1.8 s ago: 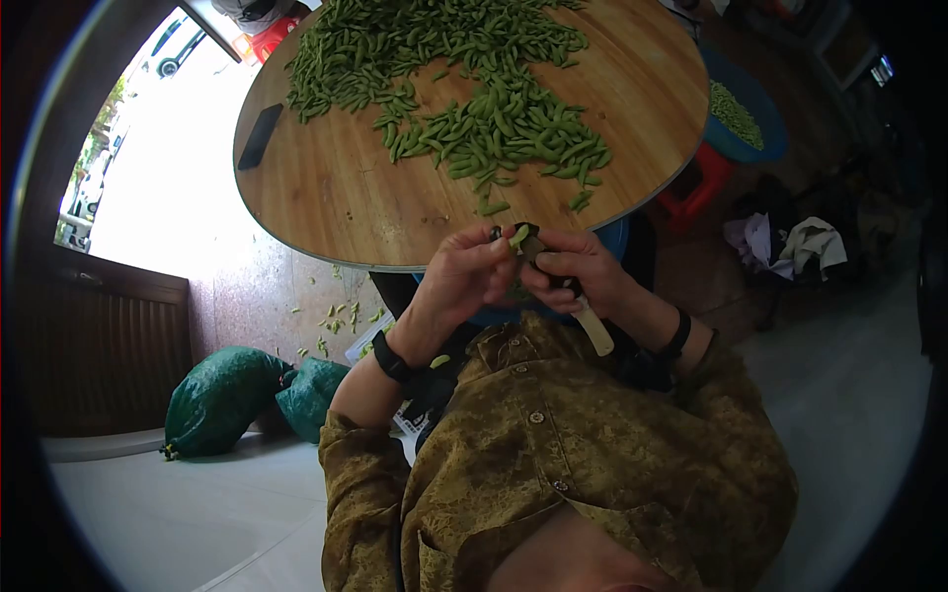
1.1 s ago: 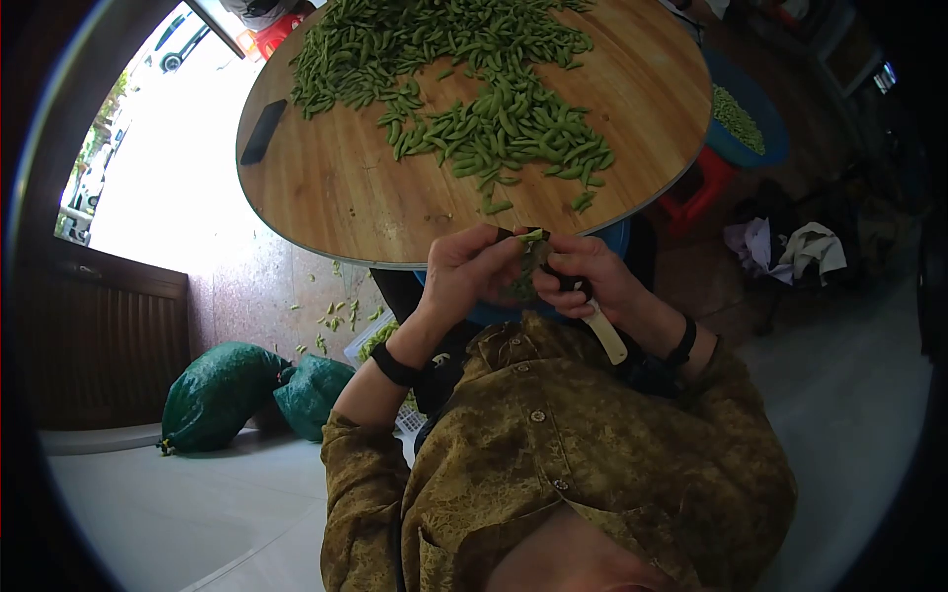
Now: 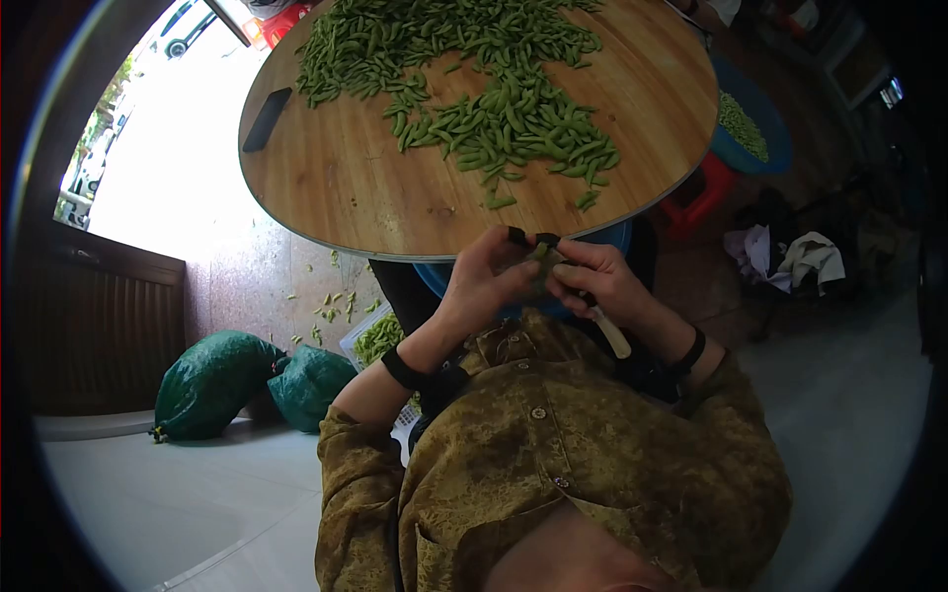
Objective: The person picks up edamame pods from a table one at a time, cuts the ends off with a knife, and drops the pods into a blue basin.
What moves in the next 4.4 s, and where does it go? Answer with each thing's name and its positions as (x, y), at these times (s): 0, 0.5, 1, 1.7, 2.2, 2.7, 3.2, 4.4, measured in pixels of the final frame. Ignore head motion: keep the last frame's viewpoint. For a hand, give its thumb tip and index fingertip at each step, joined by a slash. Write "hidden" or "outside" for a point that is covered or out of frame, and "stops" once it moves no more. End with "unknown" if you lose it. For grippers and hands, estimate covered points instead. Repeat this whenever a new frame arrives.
small knife with pale handle: (590, 303) (580, 299) (582, 287) (575, 289) (592, 283) (583, 286) (575, 274) (583, 292)
green edamame pod: (502, 201) (504, 201) (533, 222) (531, 237) (504, 259) hidden hidden hidden
green edamame pod: hidden hidden hidden hidden hidden hidden (458, 167) (538, 240)
left hand: (529, 267)/(532, 245) (485, 227)/(490, 210) (522, 225)/(524, 229) (515, 231)/(522, 229) (502, 269)/(499, 264) (462, 170)/(461, 163) (469, 173)/(459, 168) (527, 243)/(523, 229)
right hand: (560, 270)/(537, 254) (545, 267)/(544, 275) (558, 246)/(536, 226) (549, 258)/(526, 233) (557, 258)/(551, 242) (551, 257)/(538, 246) (553, 234)/(532, 214) (556, 245)/(529, 236)

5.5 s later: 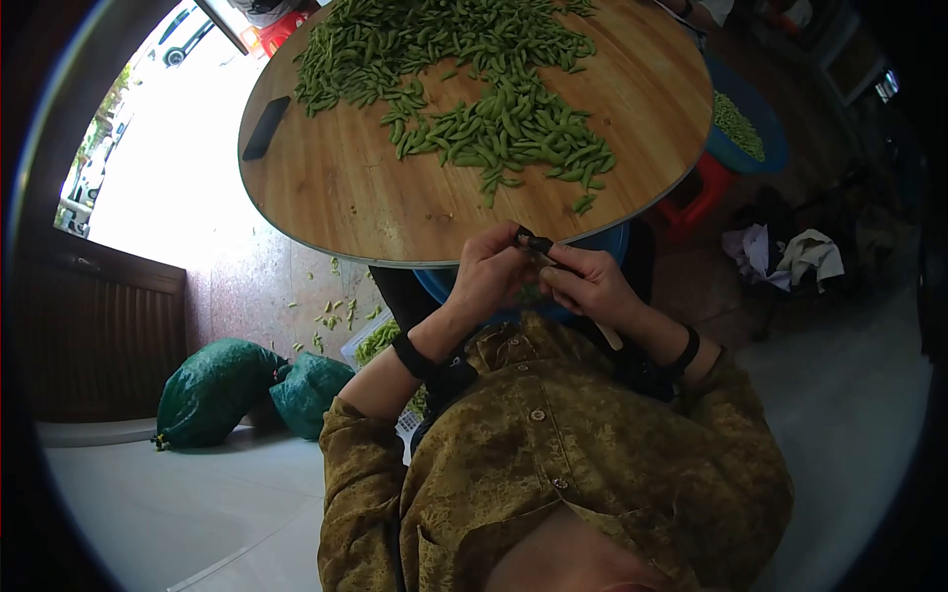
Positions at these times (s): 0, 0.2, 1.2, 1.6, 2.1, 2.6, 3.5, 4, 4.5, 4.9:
small knife with pale handle: (584, 300) (587, 301) (579, 298) (592, 281) (582, 285) (580, 290) (588, 295) (587, 299) (573, 305) (552, 287)
green edamame pod: hidden hidden hidden (516, 181) (541, 224) (540, 238) (541, 261) (545, 271) (531, 276) hidden
left hand: (525, 244)/(533, 245) (528, 251)/(536, 253) (486, 205)/(492, 196) (516, 194)/(515, 180) (536, 232)/(531, 234) (531, 243)/(527, 241) (528, 255)/(532, 259) (534, 270)/(544, 275) (524, 285)/(521, 274) (428, 275)/(424, 271)
right hand: (545, 277)/(531, 271) (546, 281)/(533, 274) (551, 266)/(531, 250) (572, 234)/(555, 223) (560, 241)/(543, 242) (556, 255)/(533, 242) (559, 273)/(546, 259) (556, 269)/(549, 268) (535, 284)/(539, 279) (537, 293)/(540, 280)

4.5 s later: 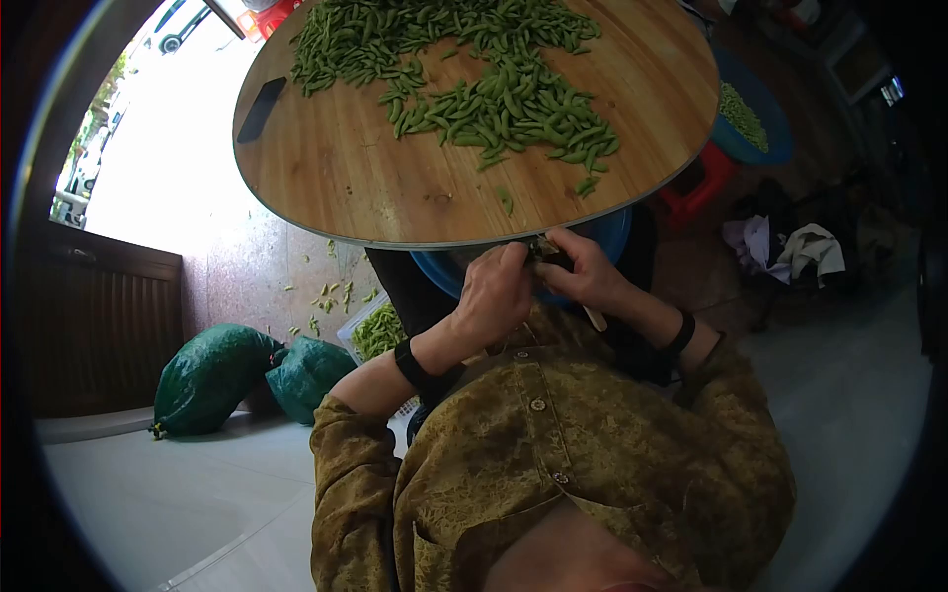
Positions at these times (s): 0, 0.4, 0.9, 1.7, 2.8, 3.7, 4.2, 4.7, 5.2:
small knife with pale handle: (575, 290) (553, 271) (597, 278) (576, 280) (582, 250) (631, 271) (601, 276) (597, 280) (602, 287)
green edamame pod: hidden (490, 162) (482, 159) (533, 218) (495, 251) hidden hidden hidden hidden
green edamame pod: (587, 185) (587, 185) (587, 185) (587, 185) (587, 185) (581, 172) (564, 204) (558, 210) (557, 222)
left hand: (525, 268)/(522, 257) (425, 257)/(421, 253) (476, 172)/(472, 172) (523, 221)/(525, 211) (491, 261)/(481, 252) (572, 187)/(577, 176) (555, 213)/(551, 222) (546, 222)/(544, 222) (541, 222)/(548, 229)
right hand: (536, 268)/(540, 262) (538, 277)/(541, 263) (566, 247)/(557, 239) (553, 241)/(525, 208) (553, 253)/(549, 238) (621, 228)/(607, 221) (587, 228)/(557, 204) (580, 236)/(549, 211) (581, 236)/(557, 234)

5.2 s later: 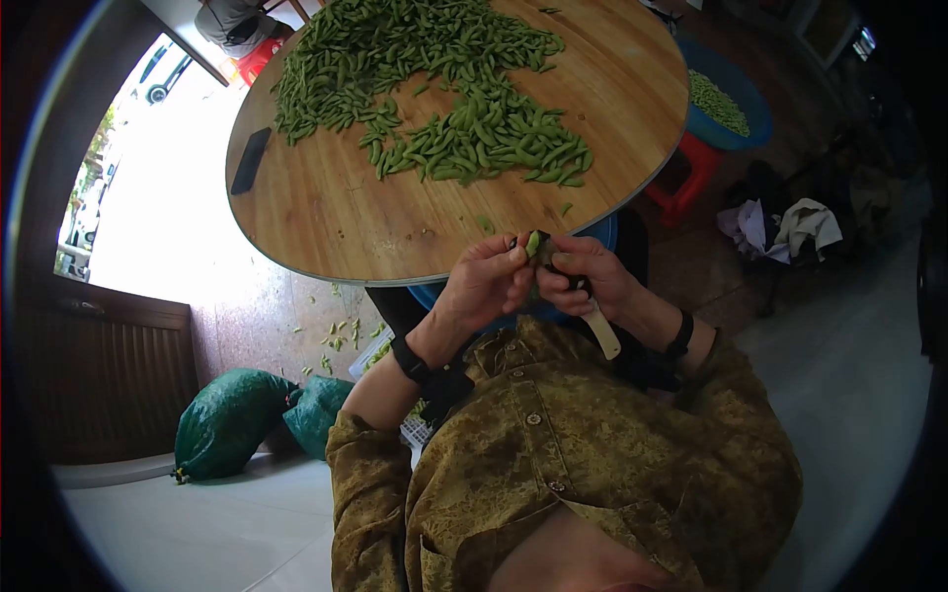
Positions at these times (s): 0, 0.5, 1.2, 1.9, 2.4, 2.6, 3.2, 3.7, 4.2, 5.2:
small knife with pale handle: (584, 300) (573, 299) (544, 271) (541, 305) (562, 295) (563, 281) (575, 271) (590, 290) (564, 295) (569, 300)
green edamame pod: (533, 244) (521, 229) (517, 271) hidden hidden hidden hidden hidden hidden hidden
small green pod scrap: (566, 209) (566, 209) (566, 209) (581, 210) (334, 280) (324, 288) hidden hidden hidden hidden
green edamame pod: hidden hidden hidden hidden hidden hidden hidden (514, 150) (508, 220) (513, 240)
left hand: (518, 247)/(525, 252) (513, 243)/(504, 255) (515, 292)/(504, 293) (573, 232)/(581, 222) (358, 310)/(364, 296) (332, 320)/(342, 303) (357, 280)/(368, 270) (504, 177)/(512, 164) (501, 231)/(503, 237) (500, 251)/(506, 251)
right hand: (558, 255)/(534, 256) (548, 244)/(523, 240) (527, 284)/(530, 263) (543, 319)/(534, 294) (559, 310)/(558, 288) (549, 299)/(554, 280) (557, 285)/(554, 270) (560, 280)/(552, 269) (536, 250)/(515, 248) (538, 251)/(507, 243)

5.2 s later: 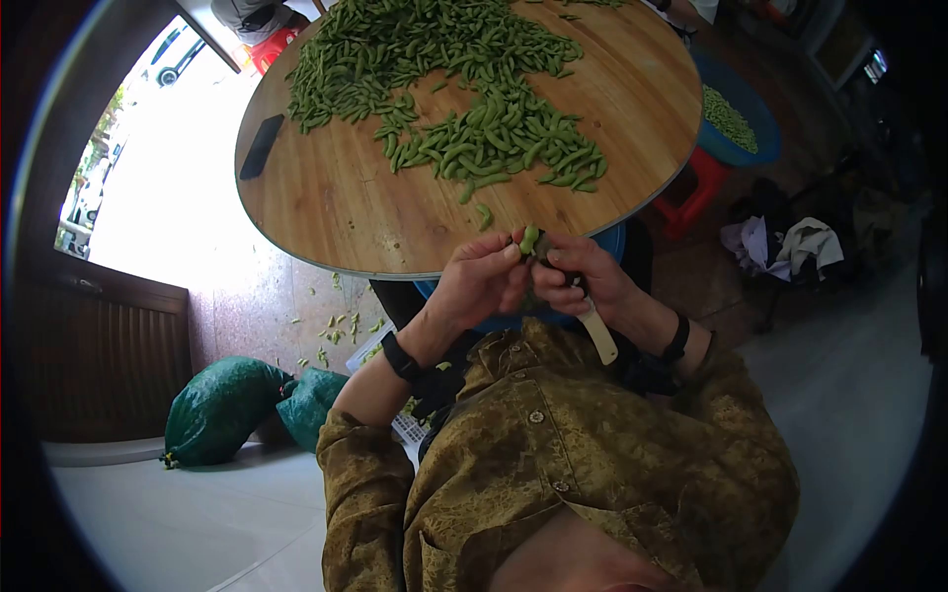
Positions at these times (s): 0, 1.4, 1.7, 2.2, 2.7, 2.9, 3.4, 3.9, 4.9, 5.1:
small knife with pale handle: (581, 302) (545, 296) (540, 286) (579, 293) (570, 291) (570, 295) (557, 273) (557, 276) (566, 296) (566, 298)
green edamame pod: (529, 240) (459, 330) hidden hidden hidden hidden hidden hidden hidden hidden
green edamame pod: (484, 218) (484, 218) (484, 218) (483, 201) (526, 236) (523, 238) (524, 255) (482, 296) hidden hidden
green edamame pod: hidden hidden hidden hidden hidden (467, 215) (467, 215) (467, 215) (520, 240) (518, 241)
left hand: (515, 249)/(521, 250) (445, 341)/(443, 336) (438, 274)/(433, 268) (486, 204)/(484, 198) (517, 241)/(515, 233) (516, 248)/(518, 235) (511, 252)/(517, 250) (479, 300)/(478, 302) (512, 246)/(510, 248) (512, 247)/(511, 245)
right hand: (552, 252)/(522, 242) (542, 304)/(537, 283) (535, 298)/(536, 278) (545, 270)/(532, 252) (544, 256)/(519, 233) (544, 261)/(516, 235) (535, 274)/(524, 251) (538, 288)/(535, 271) (539, 260)/(515, 240) (539, 262)/(513, 241)

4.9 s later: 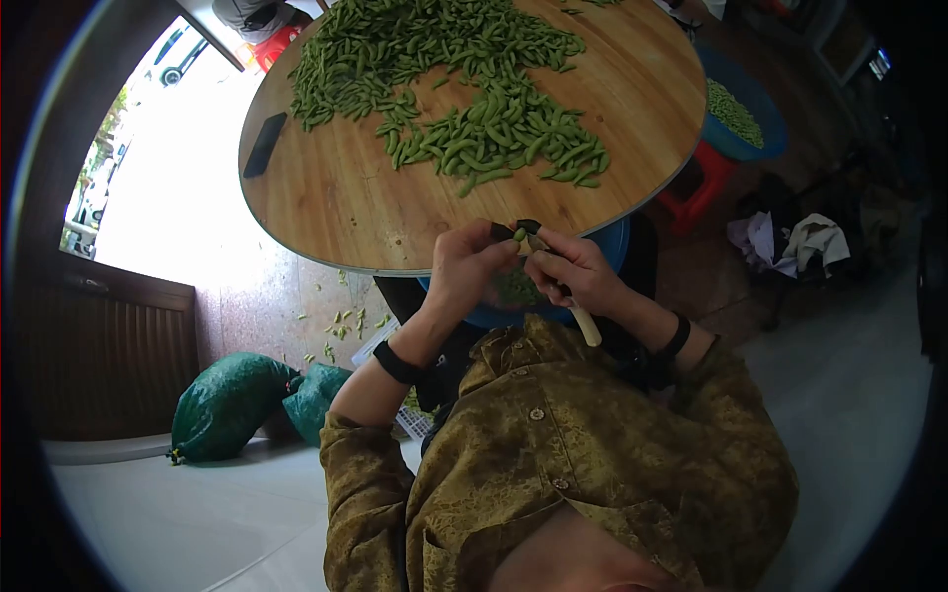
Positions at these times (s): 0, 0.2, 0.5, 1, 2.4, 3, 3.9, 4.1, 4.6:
green edamame pod: (520, 237) (518, 238) (519, 241) (524, 254) (436, 317) hidden hidden hidden hidden
green edamame pod: (465, 188) (465, 188) (465, 188) (465, 188) (465, 188) (460, 179) (523, 234) (530, 236) (521, 250)
left hand: (512, 242)/(511, 244) (512, 243)/(511, 241) (511, 250)/(510, 246) (515, 256)/(518, 250) (426, 323)/(430, 317) (465, 186)/(454, 182) (511, 233)/(512, 225) (515, 242)/(524, 234) (513, 254)/(514, 257)
right hand: (538, 257)/(515, 236) (539, 258)/(513, 238) (539, 265)/(513, 238) (543, 271)/(521, 245) (543, 295)/(545, 286) (552, 254)/(537, 245) (542, 251)/(523, 250) (547, 253)/(524, 246) (542, 277)/(520, 244)

